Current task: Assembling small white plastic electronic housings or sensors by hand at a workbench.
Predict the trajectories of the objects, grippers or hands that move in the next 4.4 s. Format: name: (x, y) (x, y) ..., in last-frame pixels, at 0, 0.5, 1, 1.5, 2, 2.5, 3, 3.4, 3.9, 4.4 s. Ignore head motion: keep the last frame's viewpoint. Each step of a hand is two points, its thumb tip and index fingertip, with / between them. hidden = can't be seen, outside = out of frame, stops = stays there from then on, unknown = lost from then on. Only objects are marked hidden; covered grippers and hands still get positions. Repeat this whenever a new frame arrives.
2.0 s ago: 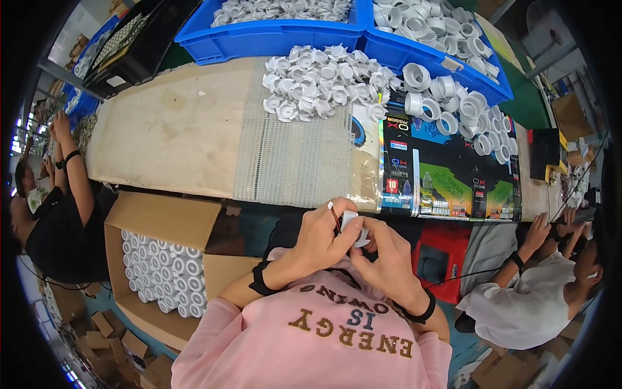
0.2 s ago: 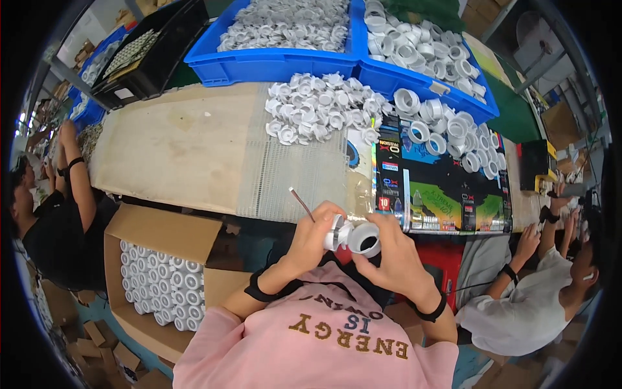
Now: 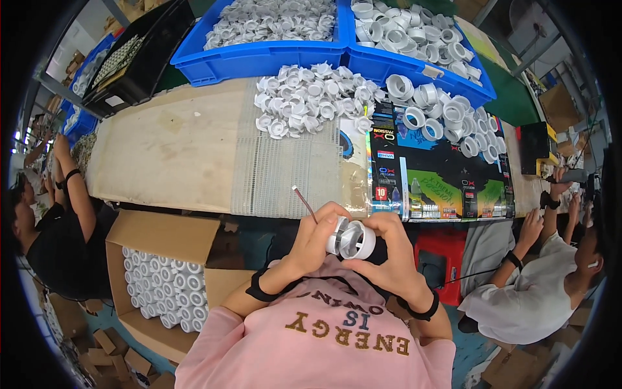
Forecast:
white motor housing with red wire: (338, 236) (342, 242) (342, 250) (337, 234) (337, 234) (338, 252) (311, 204) (261, 180) (207, 154) (162, 142)
white plastic ring cover: (359, 240) (363, 245) (364, 254) (353, 240) (350, 230) (350, 244) (321, 201) (266, 173) (215, 148) hidden
left hand: (333, 214)/(348, 221) (343, 226)/(351, 227) (344, 242)/(349, 230) (331, 213)/(346, 218) (320, 205)/(340, 200) (333, 216)/(347, 231) (292, 179)/(309, 184) (198, 135)/(192, 134) (197, 132)/(217, 142) (172, 140)/(161, 138)
right hand: (345, 263)/(367, 217) (347, 268)/(366, 228) (343, 281)/(361, 233) (334, 263)/(358, 217) (338, 257)/(359, 218) (329, 268)/(354, 235) (323, 232)/(346, 195) (365, 193)/(367, 185) (368, 195)/(368, 189) (365, 199)/(367, 191)

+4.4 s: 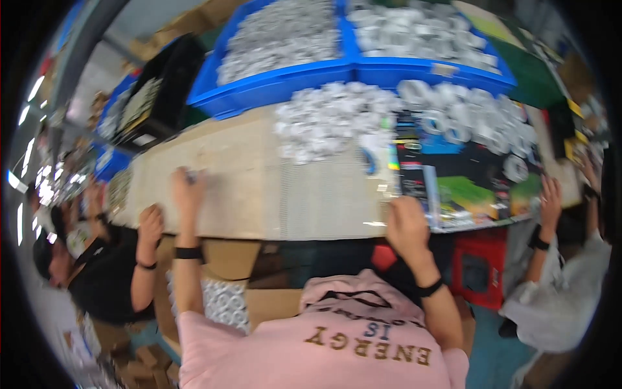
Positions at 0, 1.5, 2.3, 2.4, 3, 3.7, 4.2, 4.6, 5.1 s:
white motor housing with red wire: (516, 168) (388, 253) (378, 309) (378, 309) (362, 209) (362, 270) (346, 265) (345, 247) (367, 257)
white plastic impeller: hidden (400, 259) (390, 308) (390, 308) (444, 313) hidden hidden hidden hidden
white plastic impeller: hidden hidden hidden hidden hidden hidden (388, 133) (375, 238) (382, 261)
left hand: (200, 175)/(190, 174) (389, 248)/(395, 238) (387, 314)/(394, 290) (387, 317)/(396, 292) (349, 230)/(336, 217) (362, 260)/(372, 260) (344, 248)/(361, 248) (340, 232)/(355, 228) (371, 247)/(372, 241)
right hand: (393, 212)/(394, 204) (386, 273)/(397, 248) (378, 319)/(390, 298) (379, 323)/(391, 302) (427, 322)/(426, 314) (474, 299)/(479, 293) (380, 143)/(398, 128) (371, 253)/(374, 222) (373, 275)/(375, 244)

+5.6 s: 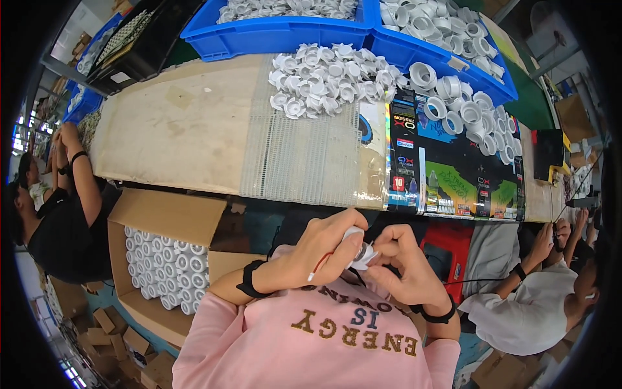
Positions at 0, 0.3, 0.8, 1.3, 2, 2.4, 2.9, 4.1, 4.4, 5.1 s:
white motor housing with red wire: (354, 244) (357, 262) (360, 230) (336, 225) (354, 222) (356, 228) (363, 246) (226, 147) (159, 118) (156, 108)
white plastic ring cover: (453, 123) (453, 123) (453, 123) (439, 138) (371, 227) (369, 230) (371, 248) hidden hidden hidden
white plastic impeller: (365, 257) (366, 277) (369, 228) (348, 221) hidden hidden hidden hidden hidden hidden
left hand: (360, 236)/(360, 229) (359, 256)/(364, 251) (363, 208)/(368, 209) (339, 197)/(357, 207) (358, 207)/(363, 209) (350, 207)/(359, 213) (362, 232)/(366, 225) (236, 153)/(219, 132) (170, 134)/(153, 111) (345, 98)/(342, 71)
right hand: (367, 271)/(380, 239) (370, 276)/(384, 259) (370, 232)/(385, 219) (444, 142)/(437, 146) (370, 236)/(380, 219) (362, 247)/(375, 220) (351, 272)/(373, 228) (416, 192)/(426, 178) (435, 178)/(439, 172) (435, 178)/(437, 176)

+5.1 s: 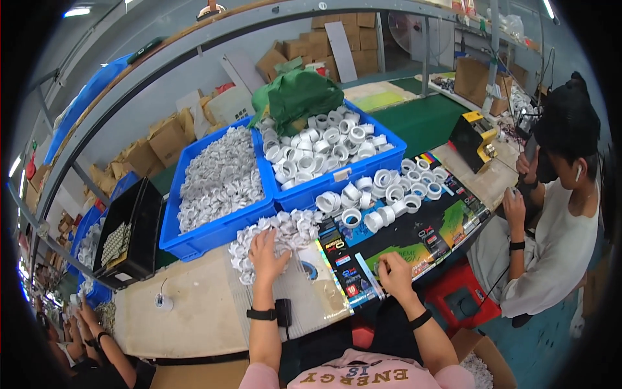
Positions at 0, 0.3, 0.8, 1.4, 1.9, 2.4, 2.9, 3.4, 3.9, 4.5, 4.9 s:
white motor housing with red wire: hidden hidden hidden (424, 220) (417, 216) (359, 295) (339, 330) (338, 337) (349, 349) (356, 365) (304, 346)
white plastic impeller: hidden hidden hidden hidden hidden hidden (353, 329) (351, 337) (360, 347) (371, 359) (465, 335)
left hand: (289, 252)/(276, 234) (295, 256)/(288, 241) (309, 261)/(307, 250) (312, 264)/(309, 257) (309, 257)/(301, 247) (375, 301)/(373, 278) (340, 324)/(356, 310) (341, 330)/(342, 323) (358, 348)/(356, 332) (360, 367)/(363, 347) (304, 342)/(308, 330)

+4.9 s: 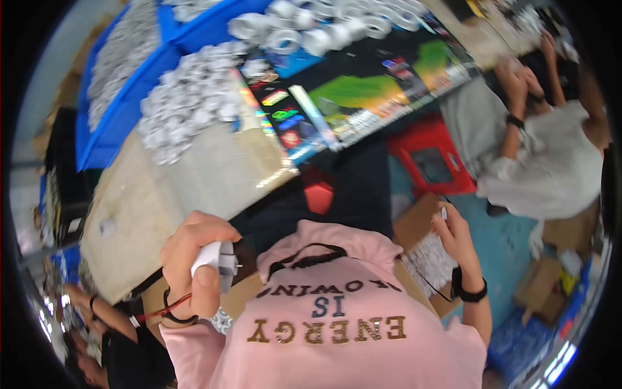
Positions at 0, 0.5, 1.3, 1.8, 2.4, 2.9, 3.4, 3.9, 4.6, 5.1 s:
white motor housing with red wire: (214, 265) (261, 243) (215, 243) (229, 216) (232, 225) (230, 225) (233, 227) (258, 217) (225, 200) (212, 217)
white plastic ring cover: (317, 41) (317, 41) (317, 41) (317, 41) (317, 41) (317, 41) (317, 41) (321, 46) (264, 170) (267, 182)
white plastic impeller: (228, 111) (228, 111) (251, 125) (274, 202) (277, 208) (276, 208) hidden hidden hidden hidden
left hand: (207, 263)/(221, 227) (263, 229)/(281, 220) (222, 215)/(246, 208) (247, 195)/(252, 190) (249, 204)/(255, 195) (251, 205)/(252, 199) (260, 211)/(260, 199) (271, 181)/(286, 181) (239, 160)/(261, 159) (228, 176)/(252, 166)
right hand: (437, 220)/(438, 215) (402, 186)/(404, 172) (250, 134)/(255, 114) (278, 214)/(276, 203) (281, 225)/(289, 213) (280, 226)/(288, 214) (288, 235)/(293, 218) (325, 42)/(337, 39) (269, 164)/(276, 143) (273, 178)/(280, 158)

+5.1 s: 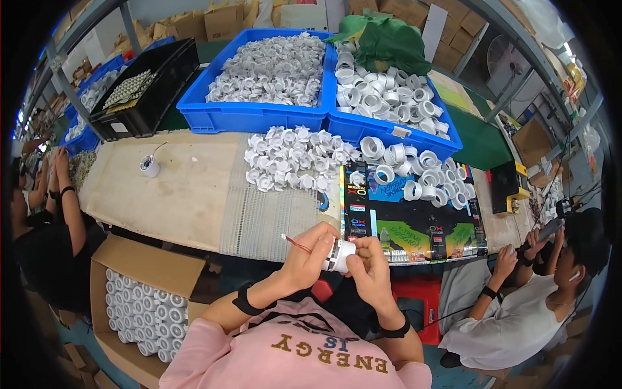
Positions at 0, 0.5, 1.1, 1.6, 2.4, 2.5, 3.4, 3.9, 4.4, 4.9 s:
white motor housing with red wire: (330, 254) (330, 265) (326, 267) (322, 245) (308, 245) (308, 244) (202, 205) (161, 186) stops
white motor housing with red wire: hidden hidden (438, 218) (438, 218) (438, 218) (438, 218) (439, 218) (350, 267) (338, 269) (341, 280)
white plastic ring cover: (345, 256) (342, 266) (338, 270) (330, 237) (319, 240) (320, 239) hidden hidden hidden hidden
left hand: (328, 236)/(336, 240) (325, 247)/(334, 246) (324, 253)/(331, 251) (312, 222)/(334, 228) (304, 212)/(321, 221) (304, 213)/(322, 219) (175, 179)/(160, 162) (342, 258)/(350, 249) (334, 264)/(343, 259) (333, 303)/(349, 268)
right hand: (346, 256)/(353, 247) (340, 269)/(347, 255) (332, 279)/(346, 257) (323, 261)/(343, 235) (306, 262)/(330, 230) (305, 261)/(329, 229) (427, 224)/(446, 217) (349, 286)/(369, 242) (333, 288)/(345, 256) (342, 285)/(340, 271)

